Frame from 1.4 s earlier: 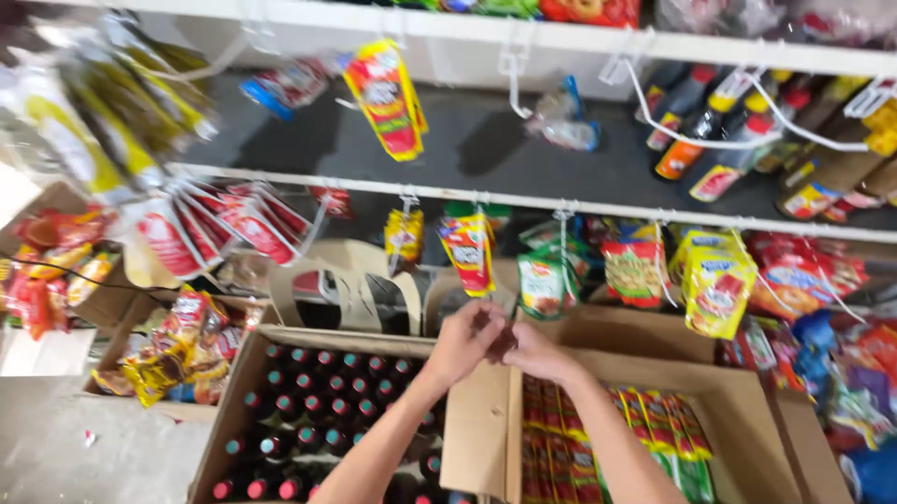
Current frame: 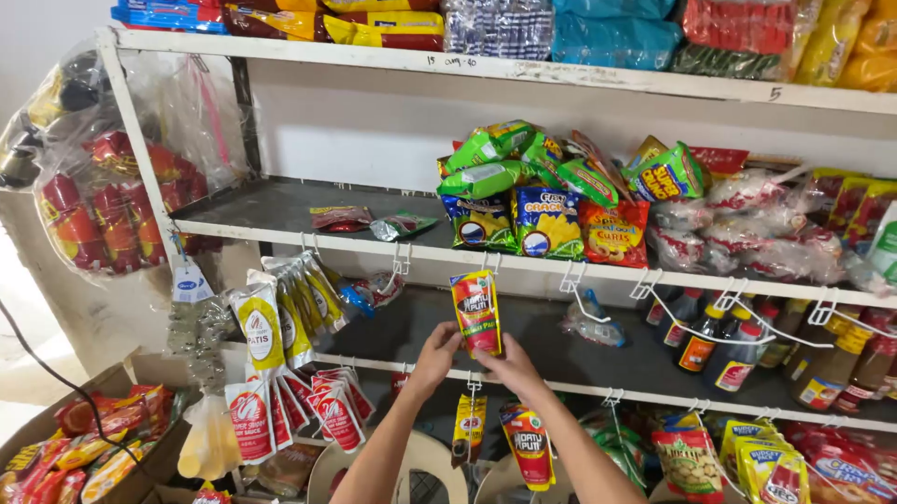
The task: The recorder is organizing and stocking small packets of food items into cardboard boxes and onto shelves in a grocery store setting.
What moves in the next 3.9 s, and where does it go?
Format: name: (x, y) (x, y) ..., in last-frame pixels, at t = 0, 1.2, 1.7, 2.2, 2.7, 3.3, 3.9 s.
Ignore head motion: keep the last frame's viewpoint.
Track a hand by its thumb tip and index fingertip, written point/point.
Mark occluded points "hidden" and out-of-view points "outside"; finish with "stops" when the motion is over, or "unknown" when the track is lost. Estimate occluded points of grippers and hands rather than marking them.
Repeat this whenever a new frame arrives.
red and yellow Datu Puti pouch: (478, 314) (483, 360) (499, 390) (613, 469) outside outside outside
left hand: (459, 336)/(460, 325) (451, 306)/(487, 294) (481, 333)/(512, 329) (620, 435)/(598, 385) outside/(716, 493) outside outside
right hand: (475, 353)/(482, 343) (467, 409)/(487, 391) (493, 437)/(495, 408) outside/(601, 487) outside outside outside

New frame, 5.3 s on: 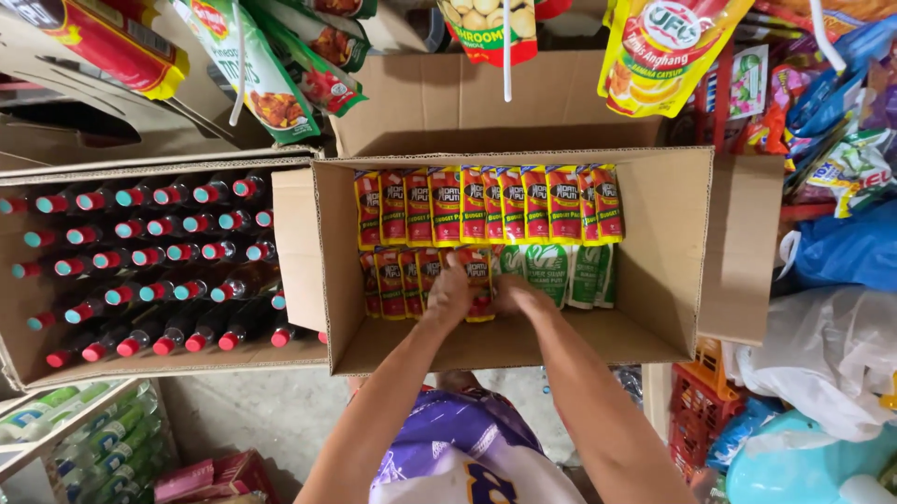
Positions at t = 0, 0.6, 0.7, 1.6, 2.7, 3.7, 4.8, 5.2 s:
red and yellow Datu Puti pouch: (476, 283) (480, 282) (479, 277) (479, 283) (482, 304) stops
left hand: (479, 289)/(449, 257) (486, 325)/(459, 255) (484, 320)/(461, 252) (476, 319)/(464, 264) (373, 260)/(372, 243) outside unknown
right hand: (485, 316)/(485, 296) (480, 316)/(491, 298) (477, 315)/(482, 297) (478, 313)/(480, 283) (396, 217)/(393, 209) outside outside outside

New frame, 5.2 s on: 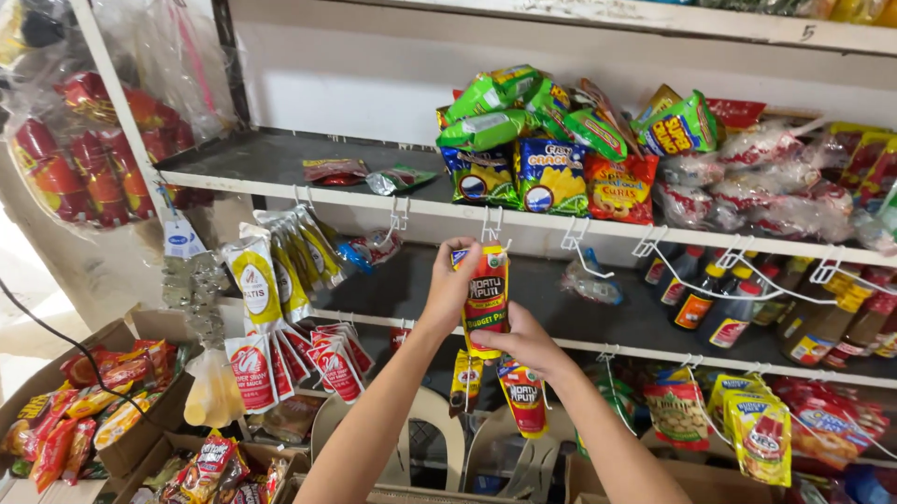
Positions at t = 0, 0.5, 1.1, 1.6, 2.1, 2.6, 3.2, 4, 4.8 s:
red and yellow Datu Puti pouch: (485, 298) (498, 319) (612, 411) outside outside outside outside outside outside
left hand: (479, 249)/(474, 243) (482, 274)/(491, 259) (607, 391)/(622, 389) (727, 482)/(734, 480) outside outside outside outside outside
right hand: (474, 335)/(476, 311) (488, 367)/(489, 334) (607, 469)/(597, 423) outside outside outside outside outside outside

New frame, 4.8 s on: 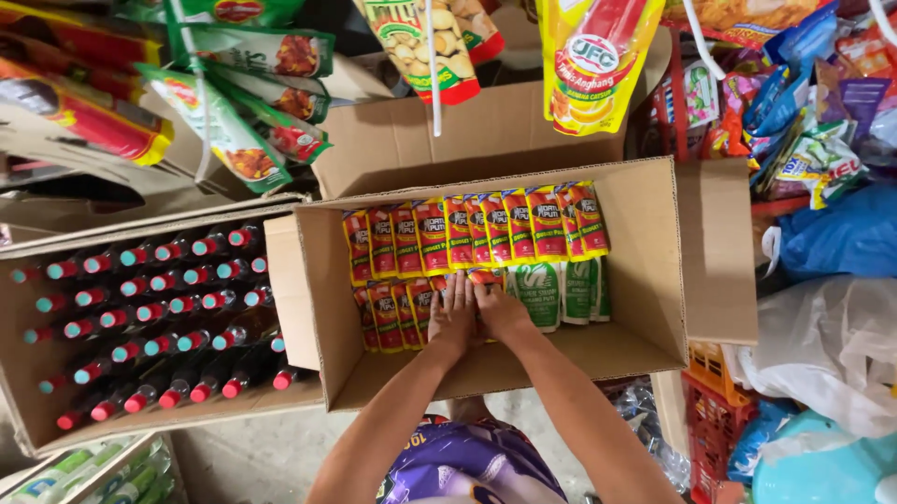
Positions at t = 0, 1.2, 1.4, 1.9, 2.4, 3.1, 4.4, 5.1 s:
red and yellow Datu Puti pouch: (485, 297) (530, 310) stops
left hand: (485, 334)/(469, 279) (281, 406)/(246, 356) (178, 448)/(149, 400) outside outside outside outside outside
right hand: (478, 320)/(480, 286) (324, 344)/(328, 331) (244, 380)/(253, 365) (55, 478)/(76, 454) outside outside outside outside

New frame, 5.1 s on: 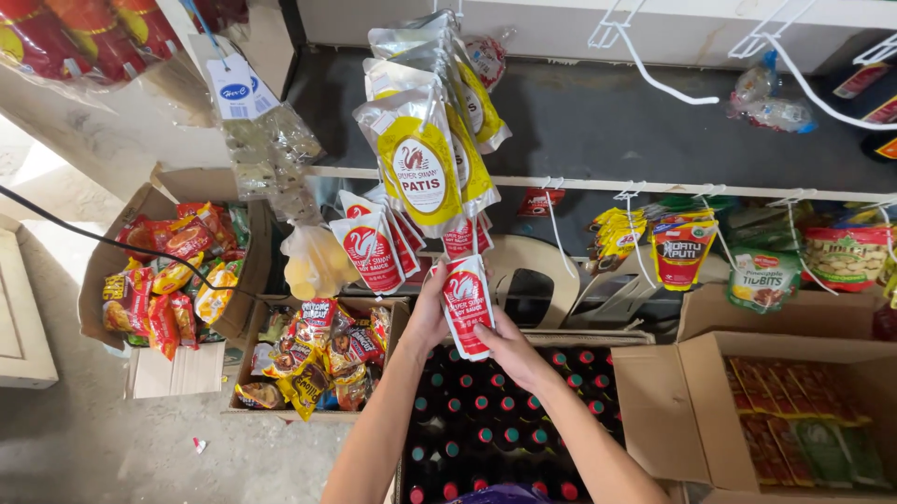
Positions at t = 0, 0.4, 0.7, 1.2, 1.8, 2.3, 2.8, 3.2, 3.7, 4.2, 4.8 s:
red and white Silver Swan soy sauce pouch: (468, 307) (475, 340) (504, 361) (629, 404) outside outside outside outside (884, 395) (846, 433) (857, 433)
left hand: (440, 261)/(473, 259) (440, 291)/(482, 284) (473, 315)/(513, 313) (639, 382)/(644, 362) outside outside outside outside (880, 403)/(852, 394) (845, 438)/(819, 427) (862, 443)/(829, 397)
right hand: (476, 325)/(468, 312) (473, 382)/(468, 357) (494, 422)/(490, 386) (616, 449)/(610, 429) outside outside outside outside (890, 397)/(881, 398) (860, 431)/(851, 429) (857, 434)/(855, 437)

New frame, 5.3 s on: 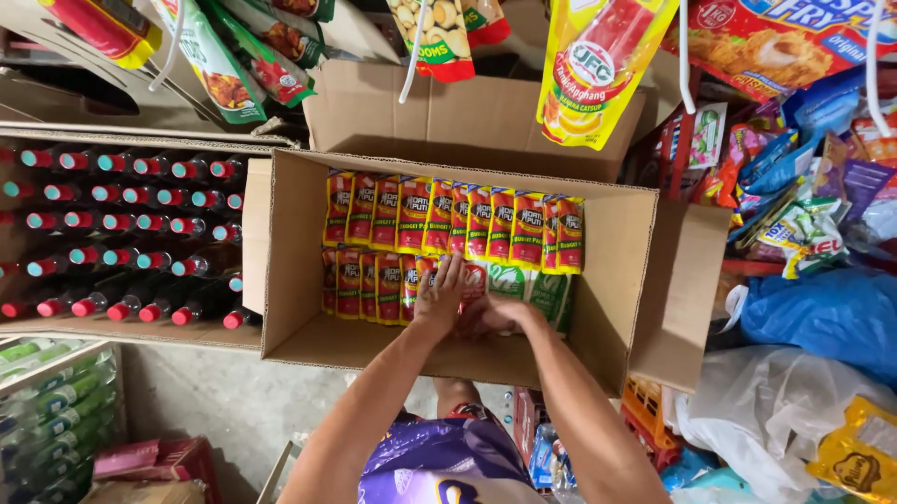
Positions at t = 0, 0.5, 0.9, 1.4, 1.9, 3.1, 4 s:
red and white Silver Swan soy sauce pouch: (472, 294) (475, 301) (461, 337) hidden hidden hidden hidden
left hand: (454, 306)/(463, 261) (460, 317)/(462, 266) (438, 346)/(418, 285) (171, 410)/(162, 337) outside outside outside
right hand: (476, 333)/(462, 330) (475, 327)/(462, 322) (454, 308)/(445, 297) (266, 342)/(254, 331) (81, 426)/(69, 419) outside outside

